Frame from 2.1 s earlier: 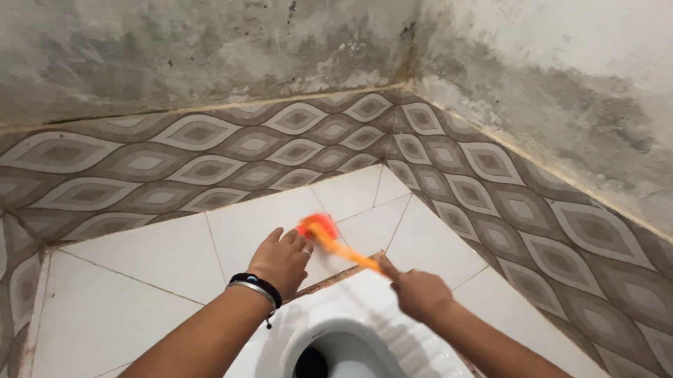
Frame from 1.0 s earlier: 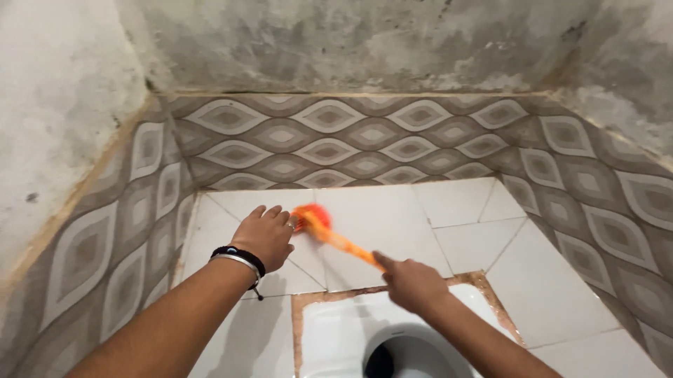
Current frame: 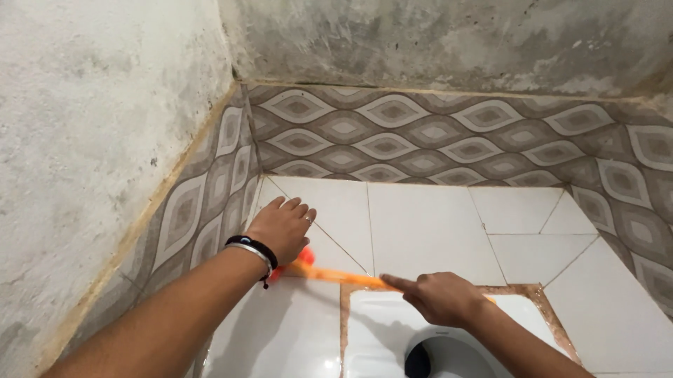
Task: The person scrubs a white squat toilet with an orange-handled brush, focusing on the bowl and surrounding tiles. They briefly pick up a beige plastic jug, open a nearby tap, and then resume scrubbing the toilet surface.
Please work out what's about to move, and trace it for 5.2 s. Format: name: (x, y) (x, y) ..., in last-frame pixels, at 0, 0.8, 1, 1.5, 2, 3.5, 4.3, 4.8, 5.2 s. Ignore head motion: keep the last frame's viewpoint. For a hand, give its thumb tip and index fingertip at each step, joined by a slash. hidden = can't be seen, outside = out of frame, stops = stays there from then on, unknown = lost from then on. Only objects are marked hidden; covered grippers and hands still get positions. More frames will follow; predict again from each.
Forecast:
orange-handled toilet brush with red bristles: (360, 280) (369, 263) (367, 239) (369, 238) (426, 286) (534, 350) (505, 353) (604, 370) (623, 375)
left hand: (304, 241)/(311, 211) (319, 242)/(327, 210) (313, 242)/(322, 212) (310, 237)/(318, 206) (346, 256)/(357, 227) (398, 293)/(414, 264) (418, 311)/(437, 281) (432, 310)/(453, 281) (439, 320)/(457, 291)
right hand: (408, 296)/(387, 274) (399, 276)/(380, 253) (397, 264)/(384, 239) (400, 266)/(387, 238) (470, 312)/(449, 283) outside/(560, 344) outside/(535, 350) outside/(640, 371) outside/(650, 374)

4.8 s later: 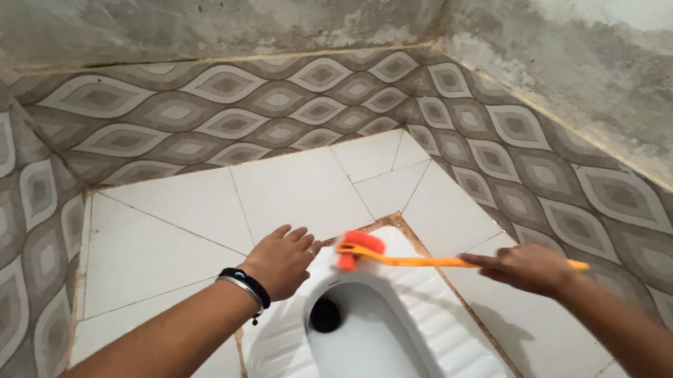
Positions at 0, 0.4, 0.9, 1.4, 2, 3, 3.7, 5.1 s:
orange-handled toilet brush with red bristles: (442, 262) (452, 261) (402, 284) (402, 305) (414, 326) (441, 364) outside outside
left hand: (305, 276)/(317, 241) (314, 281)/(324, 247) (314, 290)/(329, 256) (299, 317)/(321, 287) (293, 320)/(326, 294) (312, 339)/(343, 309) (325, 345)/(354, 313) outside/(390, 363)
right hand: (485, 275)/(461, 253) (491, 276)/(466, 253) (446, 292)/(416, 275) (448, 313)/(415, 294) (471, 335)/(435, 315) (508, 362)/(468, 340) outside/(459, 366) outside

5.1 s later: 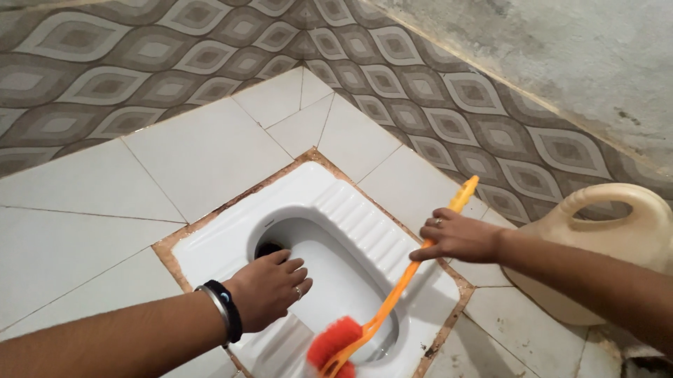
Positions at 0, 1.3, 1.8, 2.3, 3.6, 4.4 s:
orange-handled toilet brush with red bristles: (401, 286) (380, 302) (380, 305) (422, 304) (479, 269) (518, 290)
left hand: (285, 311)/(305, 277) (290, 313)/(311, 279) (290, 314)/(310, 280) (296, 321)/(316, 286) (378, 313)/(399, 285) (400, 319)/(420, 291)
right hand: (436, 248)/(407, 257) (409, 270)/(387, 280) (408, 275)/(388, 287) (449, 276)/(425, 285) (515, 244)/(491, 247) (563, 257)/(533, 262)

